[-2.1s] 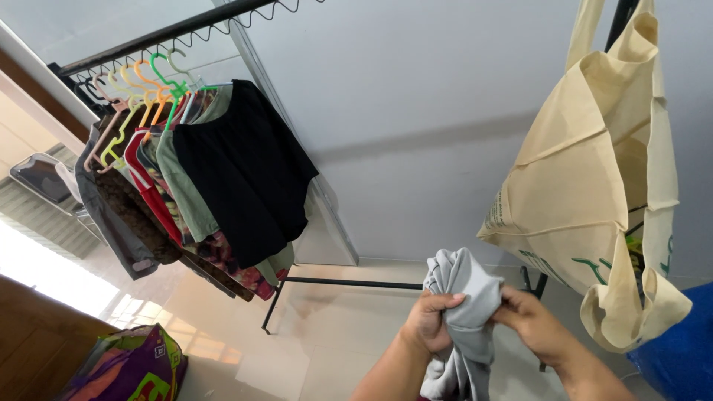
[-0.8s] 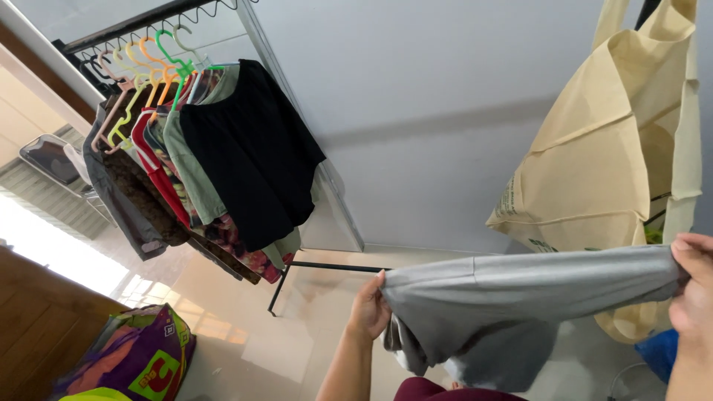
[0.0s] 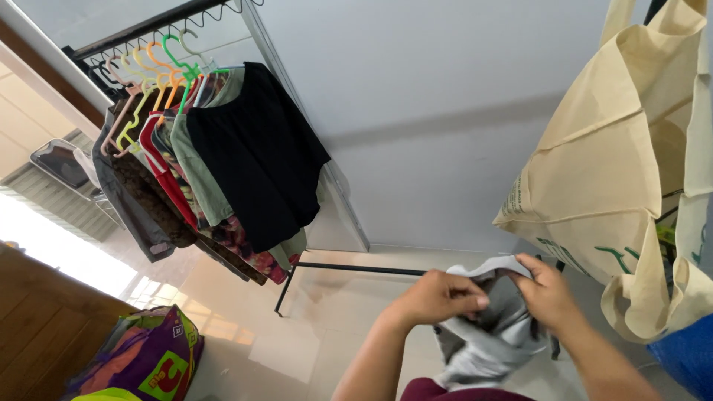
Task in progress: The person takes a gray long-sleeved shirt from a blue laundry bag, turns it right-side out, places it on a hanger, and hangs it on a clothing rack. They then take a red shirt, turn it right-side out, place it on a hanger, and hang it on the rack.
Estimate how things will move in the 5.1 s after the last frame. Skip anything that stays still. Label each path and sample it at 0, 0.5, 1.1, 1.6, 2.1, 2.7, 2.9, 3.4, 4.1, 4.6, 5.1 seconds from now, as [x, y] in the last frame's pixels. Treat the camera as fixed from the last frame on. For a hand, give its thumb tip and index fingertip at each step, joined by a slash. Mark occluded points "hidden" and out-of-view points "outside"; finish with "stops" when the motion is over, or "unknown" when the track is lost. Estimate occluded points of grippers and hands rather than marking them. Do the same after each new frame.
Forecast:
gray long-sleeved LONDON shirt: [492, 329] [528, 330] [480, 280] [491, 273] [501, 241] [488, 287] [488, 289] [520, 266] [528, 266] [491, 262] [488, 268]
cream tote bag: [613, 178] [613, 178] [613, 178] [613, 178] [613, 178] [613, 178] [613, 178] [620, 117] [638, 149] [619, 155] [604, 138]
left hand: [487, 302]/[481, 301] [444, 272]/[454, 265] [388, 247]/[407, 233] [399, 209]/[406, 208] [392, 171]/[377, 181] [407, 213]/[412, 215] [434, 226]/[442, 227] [515, 246]/[532, 231] [513, 235]/[524, 228] [495, 233]/[505, 228] [489, 239]/[499, 233]
right hand: [508, 272]/[501, 270] [556, 279]/[535, 264] [586, 254]/[578, 215] [612, 220]/[580, 195] [644, 154]/[634, 126] [575, 268]/[584, 283] [600, 246]/[611, 238] [616, 254]/[619, 246] [646, 256]/[659, 245] [603, 248]/[620, 240] [564, 257]/[569, 249]

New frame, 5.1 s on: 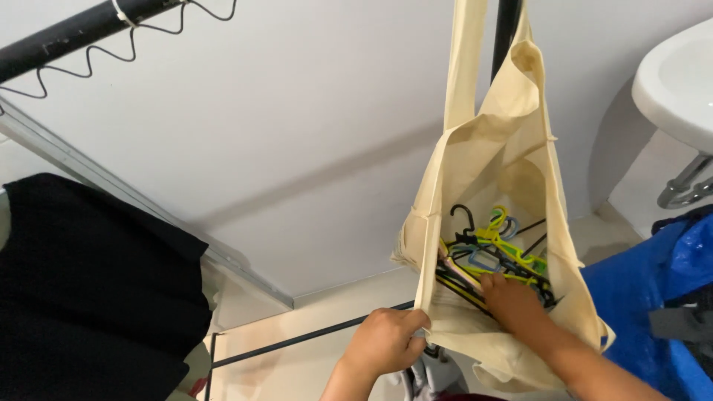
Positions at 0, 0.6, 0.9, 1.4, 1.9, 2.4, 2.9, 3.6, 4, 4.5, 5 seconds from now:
gray long-sleeved LONDON shirt: [423, 379] [431, 375] [428, 393] outside outside outside outside [359, 399] [378, 359] outside outside
black plastic hanger: [485, 251] [481, 241] [568, 234] [583, 321] [499, 388] outside outside [451, 396] [471, 395] [483, 370] [496, 361]
cream tote bag: [496, 228] [497, 234] [486, 279] stops
left hand: [413, 338]/[422, 326] [404, 337]/[412, 325] [402, 352]/[414, 319] [353, 377]/[359, 360] outside/[322, 396] outside/[312, 398] outside outside outside outside outside
right hand: [482, 296]/[483, 284] [536, 269]/[530, 255] [629, 297]/[627, 287] [619, 349]/[600, 336] [514, 394]/outside outside outside outside outside [452, 377]/[467, 389] [459, 361]/[482, 373]

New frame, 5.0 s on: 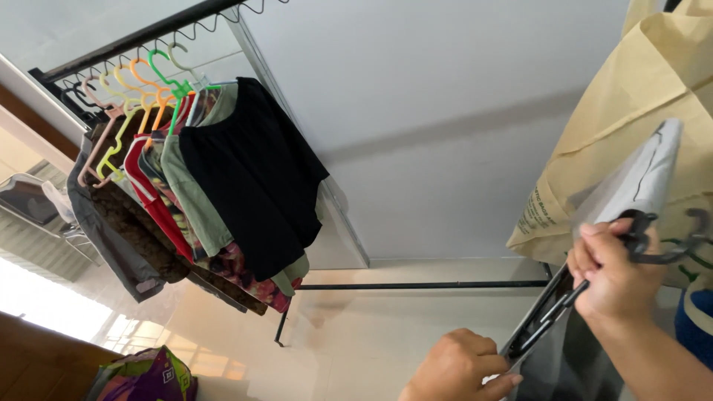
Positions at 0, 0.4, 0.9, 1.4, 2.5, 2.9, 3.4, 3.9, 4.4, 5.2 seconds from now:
gray long-sleeved LONDON shirt: [590, 267] [502, 304] [512, 368] [513, 369] [496, 346] [502, 350] [491, 345] [460, 317] [438, 324] [464, 332]
black plastic hanger: [622, 245] [541, 304] [542, 301] [537, 297] [477, 284] [486, 302] [425, 274] [339, 267] [365, 272] [340, 281]
left hand: [519, 375]/[494, 378] [464, 330]/[454, 334] [440, 311]/[447, 312] [419, 307]/[417, 296] [423, 314]/[417, 304] [425, 323]/[425, 315] [379, 310]/[374, 302] [314, 310]/[306, 302] [337, 312]/[330, 305] [316, 324]/[307, 317]
right hand: [586, 230]/[611, 234] [513, 310]/[514, 307] [527, 309]/[524, 305] [528, 303]/[526, 303] [558, 273]/[551, 275] [563, 273]/[558, 277] [576, 288]/[578, 268] [655, 241]/[656, 249] [553, 296]/[547, 306] [708, 242]/outside

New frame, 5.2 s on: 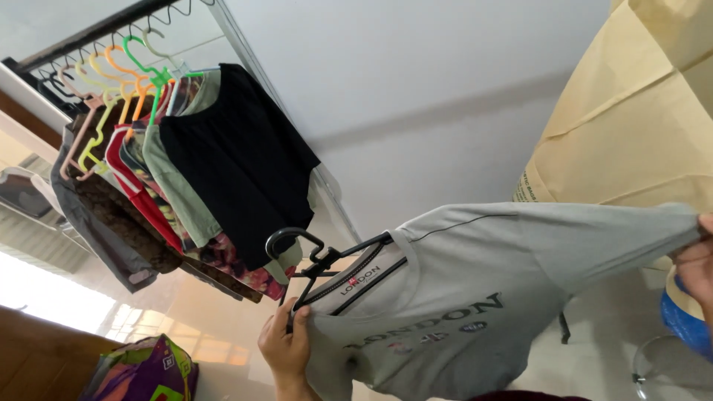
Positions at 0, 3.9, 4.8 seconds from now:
gray long-sleeved LONDON shirt: [451, 312] [509, 300] [403, 268]
black plastic hanger: [329, 265] [504, 235] hidden
left hand: [305, 308]/[296, 301] [369, 303]/[364, 285] [459, 261]/[454, 254]
right hand: [693, 218]/[699, 225] [589, 240]/[591, 224] unknown

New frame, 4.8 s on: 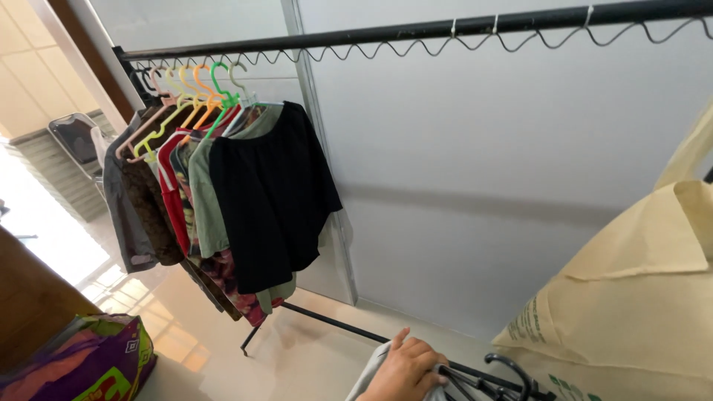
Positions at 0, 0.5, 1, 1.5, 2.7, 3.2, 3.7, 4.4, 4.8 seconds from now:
gray long-sleeved LONDON shirt: [384, 373] [465, 352] [386, 273] [325, 213] [264, 176] [437, 246] stops
black plastic hanger: hidden hidden hidden [315, 131] [262, 91] [256, 97] [256, 97] hidden hidden
left hand: [444, 378]/[442, 367] [435, 353]/[436, 348] [365, 296]/[369, 292] [299, 288]/[309, 262] [293, 269]/[293, 267] unknown

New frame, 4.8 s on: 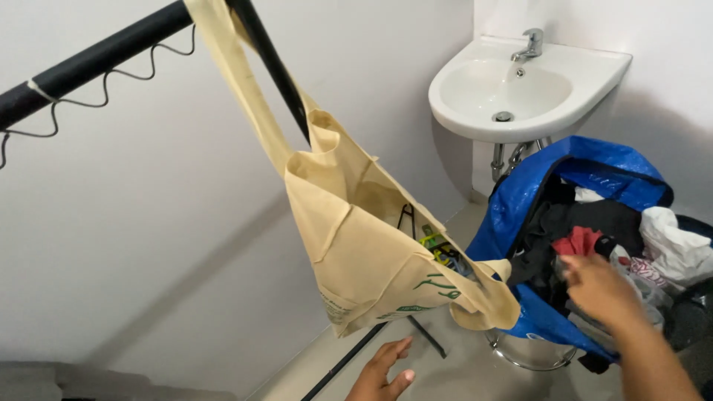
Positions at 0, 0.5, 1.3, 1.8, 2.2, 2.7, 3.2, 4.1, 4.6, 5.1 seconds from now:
red shirt: [577, 243] [577, 243] [577, 243] [571, 246] [620, 169] [574, 296] [531, 290] outside outside outside
light gray garment with black trim: [624, 312] [608, 307] [589, 270] [591, 290] [591, 290] [591, 290] [591, 290] [591, 290] hidden hidden
left hand: [411, 365]/[410, 337] [438, 382]/[431, 357] outside/[427, 382] outside/[436, 388] [444, 391]/[434, 360] [475, 333]/[479, 324] [424, 321]/[444, 298] outside/[278, 395] outside outside
right hand: [571, 278]/[562, 257] [617, 280]/[614, 264] [613, 244]/[633, 228] [570, 259]/[589, 252] [657, 159]/[651, 138] [514, 351]/[491, 317] [565, 305]/[595, 250] [461, 344]/[449, 328] [363, 379]/[341, 362] [343, 328]/[328, 338]

